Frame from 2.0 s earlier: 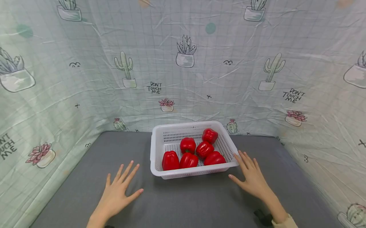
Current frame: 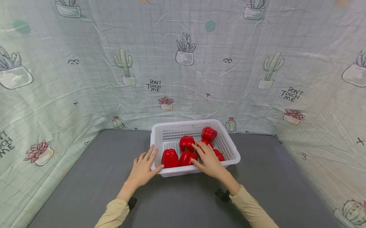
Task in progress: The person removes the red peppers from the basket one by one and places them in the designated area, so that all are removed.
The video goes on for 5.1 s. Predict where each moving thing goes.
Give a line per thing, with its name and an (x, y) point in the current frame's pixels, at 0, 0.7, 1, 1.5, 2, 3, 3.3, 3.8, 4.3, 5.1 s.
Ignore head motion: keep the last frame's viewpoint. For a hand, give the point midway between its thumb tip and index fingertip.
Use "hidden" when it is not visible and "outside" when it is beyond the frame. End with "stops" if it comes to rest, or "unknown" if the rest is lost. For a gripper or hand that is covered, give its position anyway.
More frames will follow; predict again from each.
red bell pepper: (170, 159) (170, 159) (170, 159) (170, 159) (170, 159) (169, 157) (169, 156) (169, 153) (170, 151) (176, 150)
right hand: (191, 154) (172, 154) (167, 153) (163, 154) (163, 156) (166, 156) (166, 154) (165, 152) (166, 149) (173, 150)

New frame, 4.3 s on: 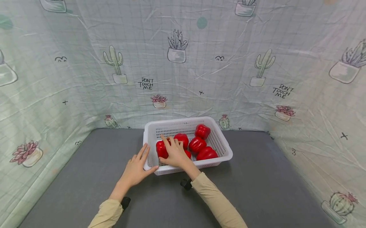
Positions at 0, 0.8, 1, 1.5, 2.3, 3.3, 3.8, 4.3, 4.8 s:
red bell pepper: (162, 149) (168, 148) (170, 149) (173, 152) (182, 151) (192, 149) (199, 148) (216, 148) (229, 147)
right hand: (159, 148) (166, 148) (167, 150) (171, 152) (179, 152) (192, 150) (200, 150) (217, 149) (231, 147)

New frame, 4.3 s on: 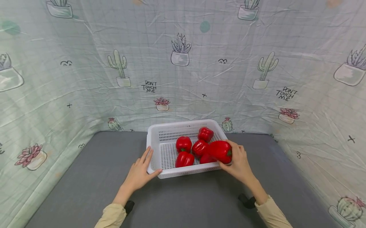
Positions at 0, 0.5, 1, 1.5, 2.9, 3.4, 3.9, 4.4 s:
red bell pepper: (220, 151) (234, 150) (243, 148) (248, 145) (245, 140) stops
right hand: (221, 153) (235, 151) (245, 146) (249, 143) (245, 137) (244, 138) stops

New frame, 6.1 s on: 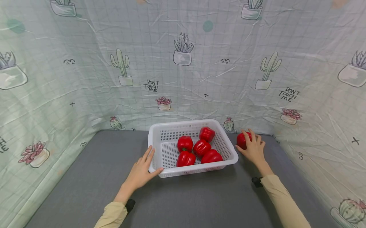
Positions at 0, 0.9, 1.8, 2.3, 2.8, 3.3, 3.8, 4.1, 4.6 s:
right hand: (239, 139) (224, 147) (215, 152) (213, 153) (213, 156) (211, 156) (212, 154) (213, 152) (214, 151)

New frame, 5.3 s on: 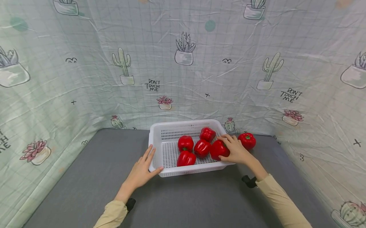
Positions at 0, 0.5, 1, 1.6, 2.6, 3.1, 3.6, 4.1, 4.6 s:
red bell pepper: (219, 150) (221, 149) (224, 148) (229, 147) (241, 146) (249, 145) (256, 145) (262, 146) (265, 145)
right hand: (218, 149) (219, 149) (220, 148) (224, 147) (237, 146) (245, 145) (254, 143) (260, 144) (264, 143)

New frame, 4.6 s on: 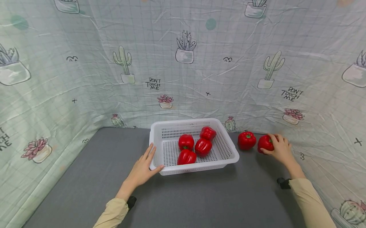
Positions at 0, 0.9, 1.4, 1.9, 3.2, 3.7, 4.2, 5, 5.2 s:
right hand: (265, 142) (262, 141) (259, 141) (259, 142) (255, 142) (245, 143) (231, 148) (208, 151) (205, 152)

